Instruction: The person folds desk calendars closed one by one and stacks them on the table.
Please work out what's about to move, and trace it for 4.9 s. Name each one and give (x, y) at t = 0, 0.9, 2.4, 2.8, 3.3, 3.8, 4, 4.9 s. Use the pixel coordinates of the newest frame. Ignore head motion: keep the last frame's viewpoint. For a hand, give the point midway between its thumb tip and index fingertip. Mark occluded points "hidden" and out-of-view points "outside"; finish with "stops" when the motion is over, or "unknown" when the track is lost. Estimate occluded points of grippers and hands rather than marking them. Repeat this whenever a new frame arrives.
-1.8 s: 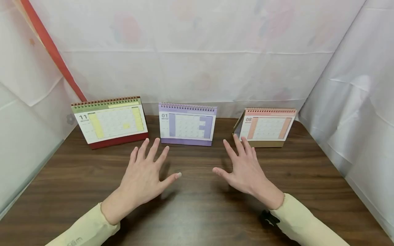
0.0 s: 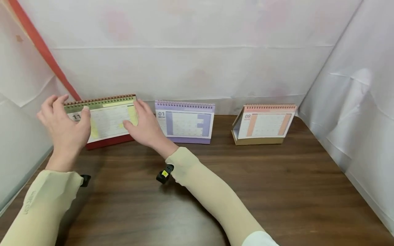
left hand: (68, 102) (63, 105) (53, 101) (51, 103) (50, 105) (47, 102) (47, 102) (39, 102)
right hand: (122, 109) (126, 103) (122, 102) (122, 102) (125, 101) (126, 100) stops

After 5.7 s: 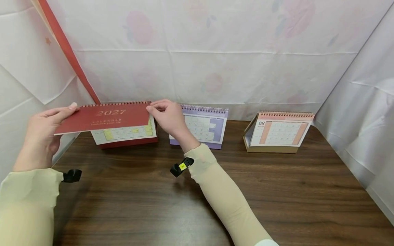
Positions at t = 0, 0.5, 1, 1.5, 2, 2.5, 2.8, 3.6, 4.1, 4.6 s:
red desk calendar: (117, 124) (118, 125) (120, 124) (122, 125) (121, 125) (118, 126) (115, 127) (124, 142) (156, 149) (189, 154)
left hand: (69, 107) (77, 112) (84, 114) (85, 117) (83, 116) (80, 117) (74, 117) (81, 129) (112, 139) (150, 141)
right hand: (142, 109) (144, 116) (147, 117) (143, 124) (140, 116) (138, 114) (137, 115) (154, 129) (185, 136) (222, 145)

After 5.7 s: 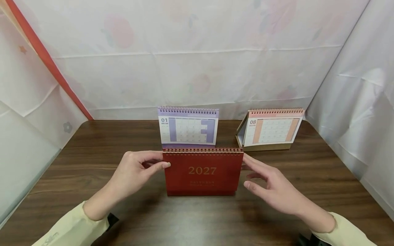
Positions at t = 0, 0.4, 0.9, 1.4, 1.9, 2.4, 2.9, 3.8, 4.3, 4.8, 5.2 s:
left hand: (163, 165) (153, 152) (147, 112) (155, 115) (154, 113) (153, 112) (151, 108) (150, 108) (150, 110) (148, 113) (150, 114)
right hand: (237, 169) (240, 154) (225, 124) (213, 119) (212, 119) (212, 117) (214, 113) (216, 110) (217, 114) stops

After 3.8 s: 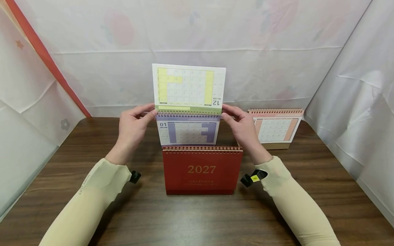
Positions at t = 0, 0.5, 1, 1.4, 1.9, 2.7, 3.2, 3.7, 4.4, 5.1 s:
left hand: (151, 107) (151, 110) (149, 112) (151, 113) (153, 114) (154, 115) (156, 120) (157, 123) (157, 122) (148, 144)
right hand: (216, 110) (217, 114) (217, 115) (217, 114) (215, 116) (215, 117) (214, 121) (213, 125) (212, 124) (221, 138)

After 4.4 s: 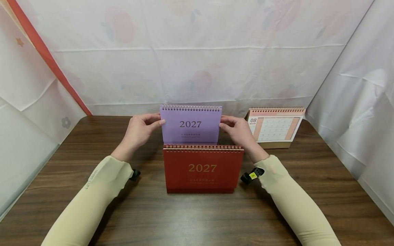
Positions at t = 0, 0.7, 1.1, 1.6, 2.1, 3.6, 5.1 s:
red desk calendar: (203, 169) (203, 169) (203, 169) (203, 168) (202, 168) (198, 178) (196, 194)
left hand: (158, 120) (149, 141) (157, 173) (164, 177) (162, 177) (161, 169) (174, 194)
right hand: (213, 122) (222, 136) (235, 170) (230, 171) (231, 172) (224, 172) (219, 187)

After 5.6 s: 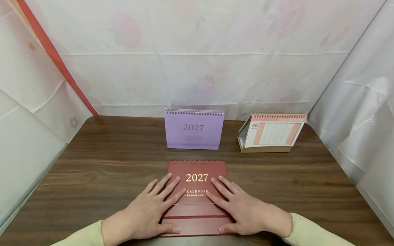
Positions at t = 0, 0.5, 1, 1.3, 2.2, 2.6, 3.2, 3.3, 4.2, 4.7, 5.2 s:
red desk calendar: (198, 196) (197, 195) (186, 194) (172, 195) (126, 195) (123, 197) stops
purple desk calendar: (194, 129) (194, 129) (194, 129) (194, 129) (194, 129) (194, 129) (194, 129) (194, 129) (194, 130) (197, 137) (202, 160)
left hand: (178, 210) (178, 210) (166, 208) (151, 208) (138, 200) (142, 184) (157, 131) (159, 128) (162, 126) (162, 135) (164, 158)
right hand: (206, 212) (210, 206) (212, 203) (201, 205) (151, 206) (166, 187) (217, 136) (215, 134) (214, 130) (222, 136) (230, 158)

